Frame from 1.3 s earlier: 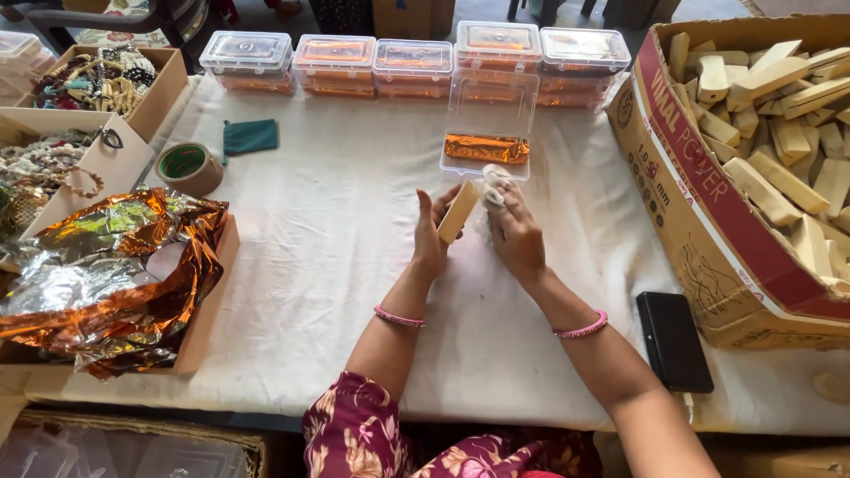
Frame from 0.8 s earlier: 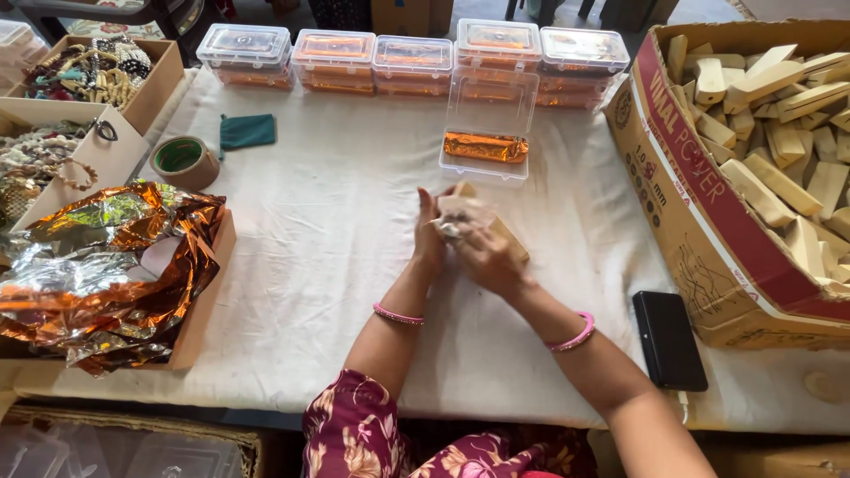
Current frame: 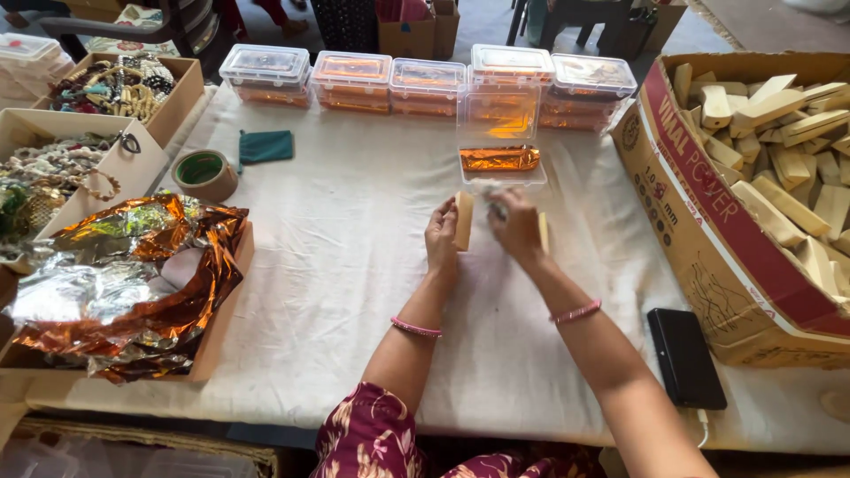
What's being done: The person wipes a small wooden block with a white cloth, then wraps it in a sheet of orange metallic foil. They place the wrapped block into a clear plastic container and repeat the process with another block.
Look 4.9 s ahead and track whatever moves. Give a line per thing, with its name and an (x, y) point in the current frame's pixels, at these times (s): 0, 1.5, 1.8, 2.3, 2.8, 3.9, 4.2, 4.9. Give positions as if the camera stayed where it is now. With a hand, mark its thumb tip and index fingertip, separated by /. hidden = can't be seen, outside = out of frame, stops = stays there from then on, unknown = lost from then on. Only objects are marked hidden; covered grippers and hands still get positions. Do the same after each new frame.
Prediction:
white cloth: (493, 200) (497, 200) (461, 223) (481, 207) (469, 221) (468, 215) (468, 236) (444, 247)
small wooden block: (462, 220) (466, 229) (463, 233) (458, 239) hidden hidden (448, 222) (457, 219)
left hand: (451, 209)/(454, 199) (457, 215)/(466, 207) (449, 219)/(465, 207) (429, 208)/(470, 211) (463, 219)/(463, 207) (453, 221)/(466, 214) (437, 211)/(448, 200) (414, 208)/(458, 200)
right hand: (492, 208)/(489, 197) (488, 223)/(488, 210) (457, 253)/(448, 236) (475, 231)/(471, 214) (476, 246)/(476, 236) (456, 254)/(456, 219) (484, 243)/(482, 221) (451, 256)/(442, 236)

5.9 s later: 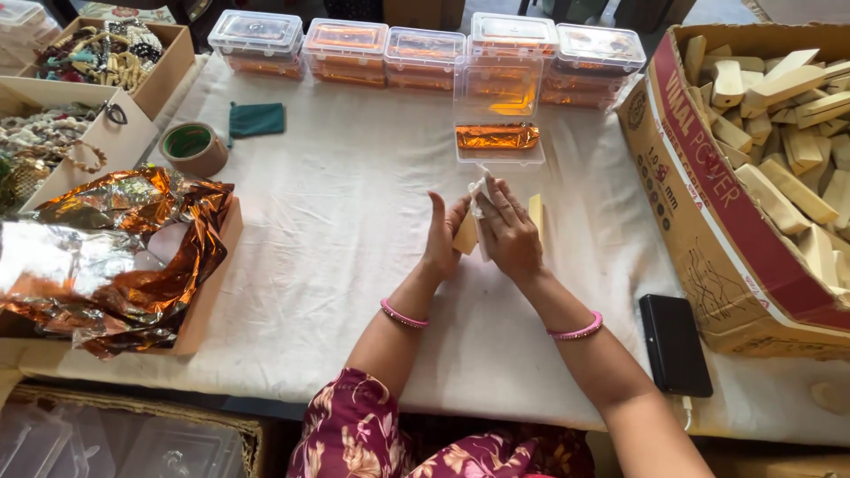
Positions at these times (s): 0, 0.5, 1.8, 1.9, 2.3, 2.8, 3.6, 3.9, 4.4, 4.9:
white cloth: (481, 199) (499, 189) (501, 191) (495, 194) (499, 202) (550, 190) (478, 203) (456, 224) (472, 211) (467, 215)
small wooden block: (466, 231) (468, 211) (480, 217) (463, 206) (477, 236) (472, 213) (458, 196) (436, 192) (457, 196) (450, 195)
small wooden block: (537, 218) (537, 218) (537, 218) (537, 218) (537, 218) hidden hidden (458, 192) (463, 188) (467, 184)
left hand: (426, 195)/(476, 189) (470, 201)/(474, 185) (484, 217)/(488, 197) (469, 202)/(474, 186) (486, 208)/(491, 187) (479, 201)/(483, 192) (463, 199)/(475, 188) (435, 188)/(446, 183) (451, 190)/(475, 188) (446, 187)/(473, 184)
right hand: (478, 218)/(472, 195) (502, 205)/(499, 180) (504, 201)/(503, 180) (500, 203)/(501, 186) (494, 210)/(497, 188) (537, 201)/(544, 175) (468, 228)/(468, 197) (461, 242)/(447, 222) (469, 233)/(470, 204) (468, 239)/(462, 216)

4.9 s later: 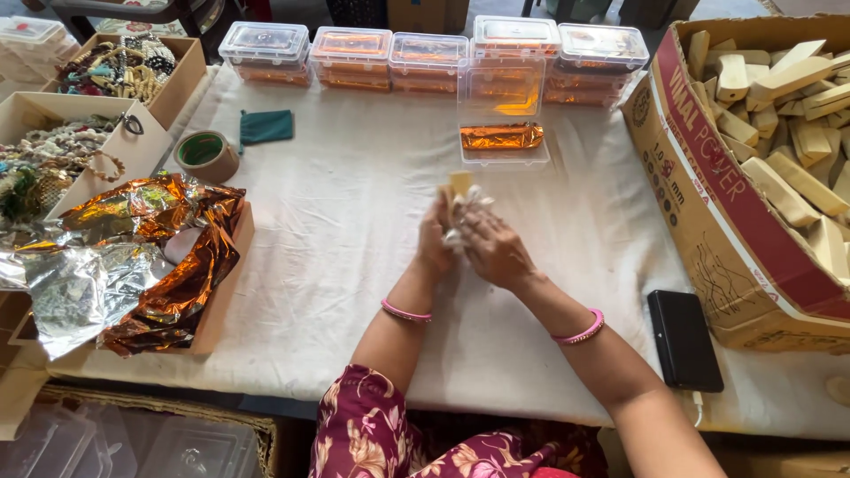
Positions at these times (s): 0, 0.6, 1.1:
small wooden block: (461, 190) (448, 201) (449, 210)
left hand: (443, 191)/(470, 188) (430, 190)/(462, 183) (429, 189)/(442, 179)

